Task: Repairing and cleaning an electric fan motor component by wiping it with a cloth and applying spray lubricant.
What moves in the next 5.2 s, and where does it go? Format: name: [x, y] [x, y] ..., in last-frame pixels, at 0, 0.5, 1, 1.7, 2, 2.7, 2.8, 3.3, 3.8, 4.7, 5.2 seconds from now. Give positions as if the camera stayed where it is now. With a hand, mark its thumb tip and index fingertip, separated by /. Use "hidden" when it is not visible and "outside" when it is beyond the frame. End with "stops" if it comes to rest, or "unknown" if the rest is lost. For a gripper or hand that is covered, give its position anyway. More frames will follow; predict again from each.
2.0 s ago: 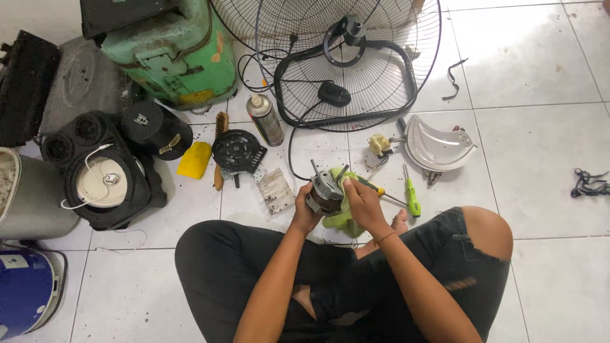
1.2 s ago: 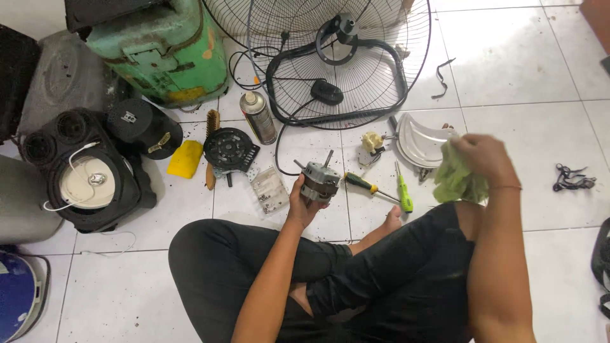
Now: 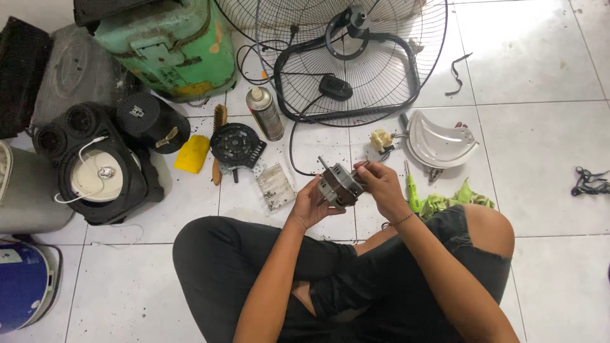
gray metal fan motor: [339, 186] [339, 191] [340, 193] [337, 190] [337, 180] [326, 187] [327, 187] [326, 188] [317, 193] [328, 185] [325, 182]
spray lubricant can: [266, 114] [266, 114] [266, 114] [266, 114] [266, 114] [266, 114] [266, 114] [266, 114] [265, 114] [444, 164] [377, 213]
left hand: [316, 174]/[339, 175] [313, 175]/[341, 187] [316, 175]/[343, 186] [310, 171]/[340, 184] [305, 175]/[336, 173] [305, 178]/[326, 172] [305, 177]/[327, 172] [307, 176]/[332, 177] [306, 180]/[327, 177] [306, 177]/[333, 176] [304, 175]/[330, 172]
right hand: [361, 169]/[356, 169] [363, 169]/[368, 179] [366, 176]/[372, 188] [342, 207]/[346, 174] [333, 199]/[354, 163] [343, 187]/[355, 193] [338, 192]/[345, 180] [315, 152]/[318, 137] [258, 130]/[265, 88] [461, 153]/[447, 146] [408, 168]/[390, 167]

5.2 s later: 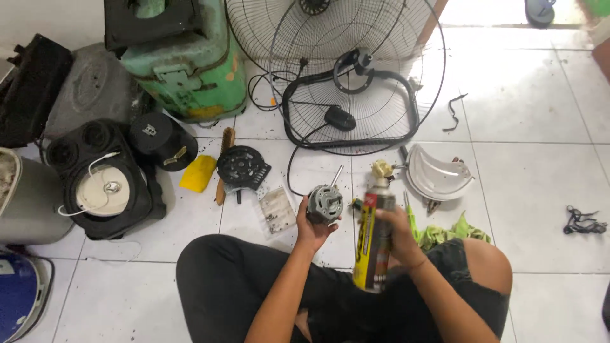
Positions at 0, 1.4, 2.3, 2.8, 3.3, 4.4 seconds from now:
spray lubricant can: [375, 238] [400, 219] [350, 219] [350, 218] [360, 208] [278, 140]
right hand: [405, 196]/[387, 193] [401, 205]/[429, 173] [342, 232]/[339, 202] [341, 231]/[339, 201] [348, 223]/[357, 186] [270, 149]/[278, 115]

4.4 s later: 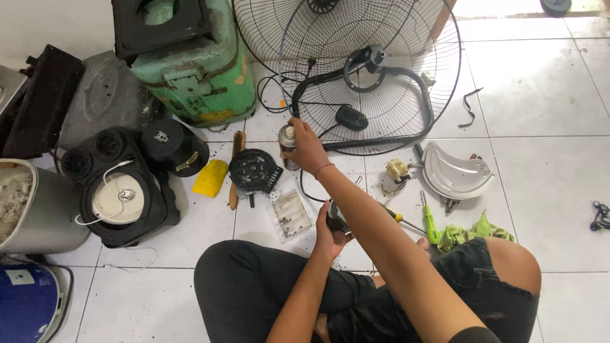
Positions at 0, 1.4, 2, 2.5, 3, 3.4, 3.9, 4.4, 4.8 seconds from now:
gray metal fan motor: [335, 217] [350, 217] stops
right hand: [282, 157]/[290, 121] [370, 215]/[379, 218] [370, 219]/[375, 216] [373, 220]/[371, 214] [368, 217]/[376, 220] [370, 220]/[374, 215] [374, 219]/[369, 215] [368, 217]/[383, 225] [374, 223]/[368, 203]

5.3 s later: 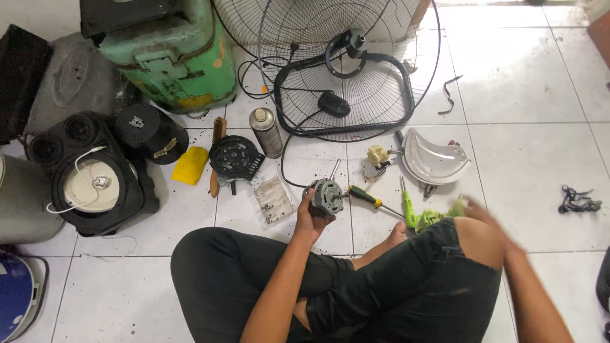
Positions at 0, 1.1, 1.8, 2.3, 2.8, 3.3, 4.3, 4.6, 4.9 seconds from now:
light green cloth: [442, 215] [345, 220] [345, 206] [339, 205] [341, 207] [344, 210] [355, 221] stops
left hand: [309, 189]/[329, 188] [310, 192]/[322, 184] [306, 191]/[322, 183] [314, 193]/[327, 189] [315, 195]/[328, 191] [312, 194]/[325, 186] [322, 198]/[333, 192] [323, 199]/[334, 193] [319, 197]/[330, 190]
right hand: [472, 203]/[471, 190] [343, 213]/[338, 190] [340, 204]/[351, 180] [340, 191]/[346, 187] [341, 196]/[347, 185] [342, 200]/[346, 187] [345, 203]/[346, 192] [345, 208]/[341, 193] [346, 207]/[341, 189]

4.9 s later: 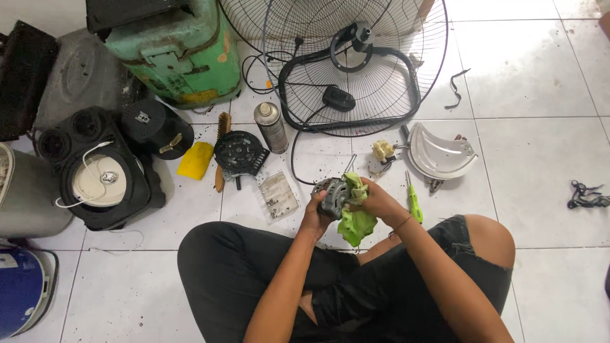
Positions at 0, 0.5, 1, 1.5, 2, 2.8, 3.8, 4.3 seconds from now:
gray metal fan motor: [333, 197] [326, 193] [327, 192] [323, 192] [327, 192] [333, 198] [321, 191] [325, 191]
light green cloth: [356, 213] [345, 206] [344, 206] [340, 206] [346, 209] [354, 216] [338, 206] [344, 204]
left hand: [321, 192]/[333, 185] [312, 187]/[326, 182] [311, 189]/[327, 182] [313, 188]/[327, 184] [310, 187]/[326, 181] [321, 192]/[333, 184] [302, 184]/[323, 178] [307, 186]/[327, 178]
right hand: [349, 202]/[344, 184] [338, 196]/[346, 181] [333, 198]/[344, 184] [339, 196]/[347, 188] [341, 196]/[345, 184] [350, 197]/[345, 191] [335, 210]/[337, 176] [335, 201]/[348, 193]

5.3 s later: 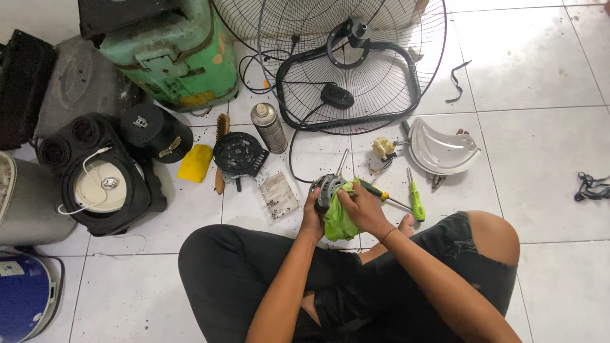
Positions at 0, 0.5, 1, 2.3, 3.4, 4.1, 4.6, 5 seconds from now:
gray metal fan motor: [329, 192] [327, 193] [332, 197] [338, 204] [326, 194] [330, 195] [334, 200] [340, 207]
light green cloth: [341, 214] [340, 215] [355, 220] [360, 224] [344, 217] [352, 218] [360, 206] [362, 229]
left hand: [316, 189]/[331, 185] [314, 188]/[331, 184] [319, 189]/[338, 188] [329, 196]/[342, 191] [313, 187]/[332, 184] [318, 189]/[336, 183] [323, 193]/[341, 188] [336, 201]/[346, 201]
right hand: [341, 191]/[350, 189] [337, 195]/[349, 192] [347, 191]/[351, 189] [353, 203]/[349, 200] [340, 200]/[340, 189] [346, 204]/[349, 194] [347, 196]/[359, 184] [353, 227]/[351, 182]

